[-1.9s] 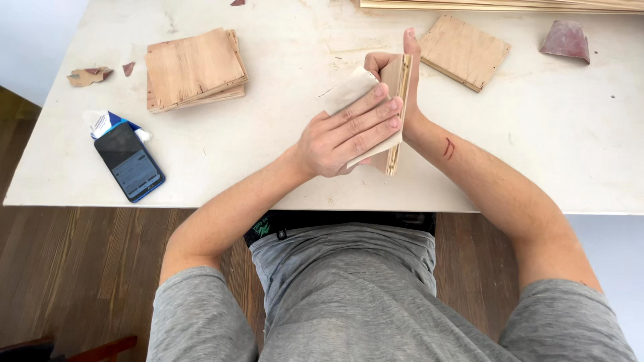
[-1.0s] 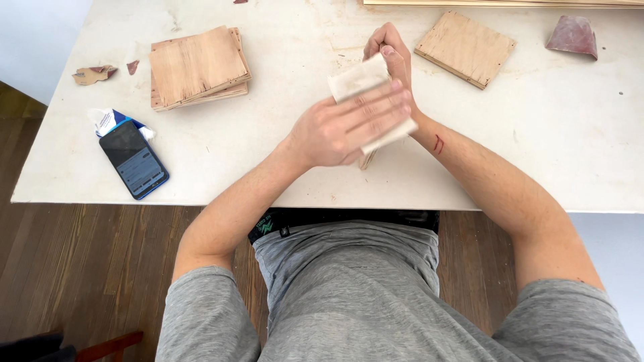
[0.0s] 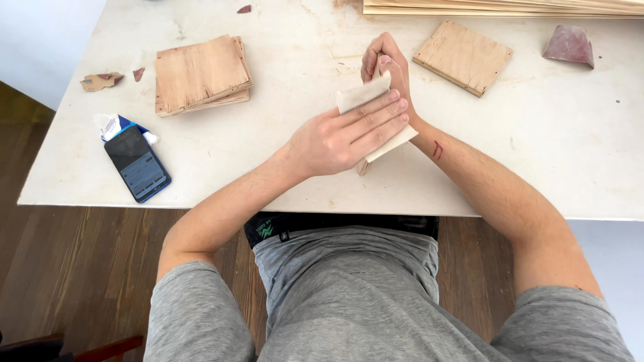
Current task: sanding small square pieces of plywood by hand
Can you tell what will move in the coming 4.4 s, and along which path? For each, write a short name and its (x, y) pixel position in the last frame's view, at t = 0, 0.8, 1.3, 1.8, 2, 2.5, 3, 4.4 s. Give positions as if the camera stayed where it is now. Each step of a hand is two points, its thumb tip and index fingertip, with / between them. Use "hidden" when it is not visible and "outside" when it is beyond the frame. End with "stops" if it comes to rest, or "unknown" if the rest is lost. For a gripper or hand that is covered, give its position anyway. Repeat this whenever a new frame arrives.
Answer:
pale sandpaper sheet: (375, 116) (372, 117) (374, 132) (367, 124) (367, 120) (373, 137) (379, 122) (376, 133)
left hand: (385, 128)/(405, 114) (378, 128)/(401, 117) (381, 145)/(406, 135) (374, 134)/(395, 128) (373, 129)/(395, 121) (382, 152)/(403, 142) (382, 134)/(410, 131) (384, 148)/(410, 141)

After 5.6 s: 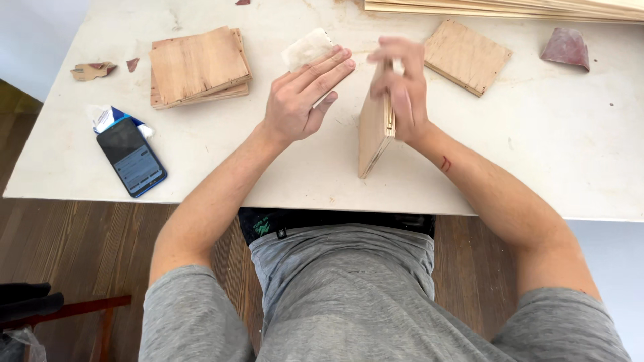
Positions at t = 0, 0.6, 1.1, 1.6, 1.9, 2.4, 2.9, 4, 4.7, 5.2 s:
square plywood piece: (375, 121) (370, 120) (397, 117) (389, 107) (389, 105) hidden hidden (384, 106) stops
pale sandpaper sheet: (312, 58) (317, 65) (316, 63) (345, 93) (368, 114) (379, 130) stops
left hand: (332, 91)/(352, 65) (337, 98)/(357, 74) (334, 104)/(357, 75) (357, 127)/(381, 100) (370, 141)/(400, 127) (390, 150)/(410, 143) (391, 142)/(410, 132) (391, 149)/(412, 142) stops
right hand: (400, 87)/(377, 101) (390, 114)/(370, 123) (448, 63)/(408, 69) (395, 55)/(394, 68) (390, 54)/(390, 62) (395, 70)/(386, 92) (395, 71)/(386, 94) (390, 72)/(383, 97) stops

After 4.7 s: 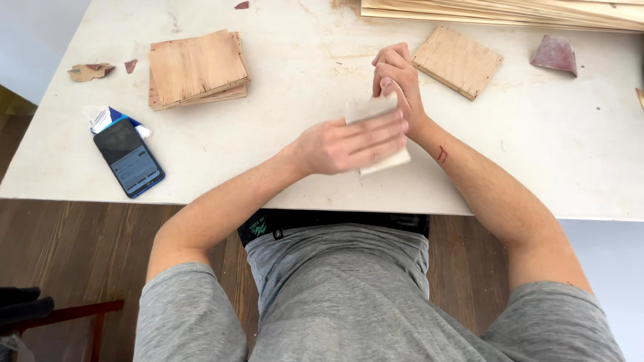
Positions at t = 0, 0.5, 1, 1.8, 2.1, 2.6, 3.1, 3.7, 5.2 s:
square plywood piece: (381, 107) (381, 107) (382, 109) (381, 105) (380, 105) (380, 104) (380, 110) (380, 116) (378, 121)
pale sandpaper sheet: (377, 133) (380, 134) (378, 147) (381, 135) (380, 136) (374, 138) (378, 134) (376, 123) (279, 94)
left hand: (387, 146)/(406, 138) (388, 147)/(408, 139) (381, 158)/(404, 154) (387, 148)/(409, 140) (387, 151)/(409, 144) (382, 156)/(405, 151) (385, 152)/(407, 144) (372, 139)/(404, 135) (319, 140)/(304, 126)
right hand: (384, 74)/(379, 101) (387, 73)/(380, 100) (387, 77)/(380, 99) (387, 74)/(382, 101) (387, 77)/(382, 101) (387, 81)/(380, 100) (388, 81)/(383, 99) (389, 74)/(382, 95) (398, 77)/(385, 95)

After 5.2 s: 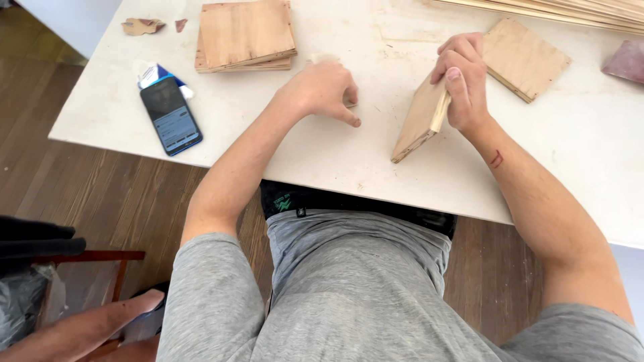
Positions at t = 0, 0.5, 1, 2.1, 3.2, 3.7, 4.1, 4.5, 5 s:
square plywood piece: (425, 113) (411, 97) (419, 84) (417, 97) (309, 4) (267, 9) (457, 22) (521, 43) (502, 59)
pale sandpaper sheet: (325, 72) (330, 86) stops
left hand: (357, 125)/(343, 109) (399, 110)/(364, 119) (396, 85)/(399, 64) (395, 98)/(387, 44) (321, 55)/outside (289, 45)/outside (456, 74)/outside (515, 88)/(553, 28) (496, 88)/(532, 43)
right hand: (456, 68)/(436, 86) (452, 55)/(442, 62) (464, 58)/(454, 52) (447, 83)/(459, 60) (421, 112)/(415, 105) (415, 123)/(408, 119) (403, 135)/(398, 135) (380, 143)/(393, 142) (371, 139)/(371, 136)

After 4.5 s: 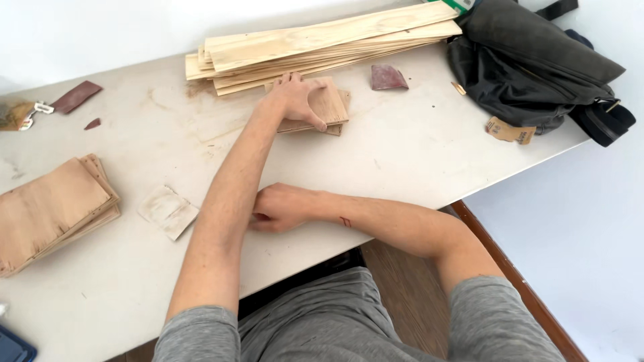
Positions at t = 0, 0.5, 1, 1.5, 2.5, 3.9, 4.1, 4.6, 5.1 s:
square plywood piece: (310, 105) (311, 117) (322, 108) stops
pale sandpaper sheet: (169, 212) (169, 212) (169, 212) (169, 212) (169, 212) (200, 193) (223, 194) (245, 198) (238, 189)
square plywood piece: (50, 209) (50, 209) (50, 209) (82, 189) (257, 210) (268, 192) (267, 191) (272, 188) (275, 188)
left hand: (327, 134)/(326, 85) (319, 138)/(322, 98) (201, 168)/(191, 118) (148, 196)/(124, 143) (249, 184)/(251, 174) (213, 192)/(205, 193) (245, 201)/(237, 180) (259, 201)/(278, 194) (256, 197)/(264, 186)
right hand: (250, 229)/(263, 221) (238, 231)/(239, 228) (298, 219)/(288, 210) (281, 215)/(276, 215) (273, 182)/(262, 166) (266, 192)/(256, 161) (261, 188)/(259, 155) (273, 172)/(261, 158) (277, 169)/(261, 158)

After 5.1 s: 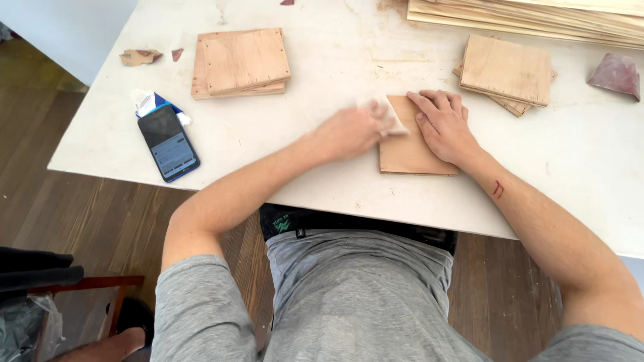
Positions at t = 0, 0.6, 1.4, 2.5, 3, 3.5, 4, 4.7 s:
pale sandpaper sheet: (385, 118) (393, 126) (393, 108) (395, 106) (388, 100) (387, 120) (375, 116) (381, 119)
left hand: (385, 134)/(396, 127) (397, 144)/(405, 128) (386, 120)/(395, 98) (391, 112)/(402, 98) (383, 108)/(392, 95) (388, 136)/(400, 119) (378, 129)/(390, 110) (386, 135)/(397, 114)
right hand: (420, 115)/(409, 96) (419, 116)/(408, 97) (417, 117)/(413, 95) (418, 117)/(414, 93) (411, 122)/(411, 95) stops

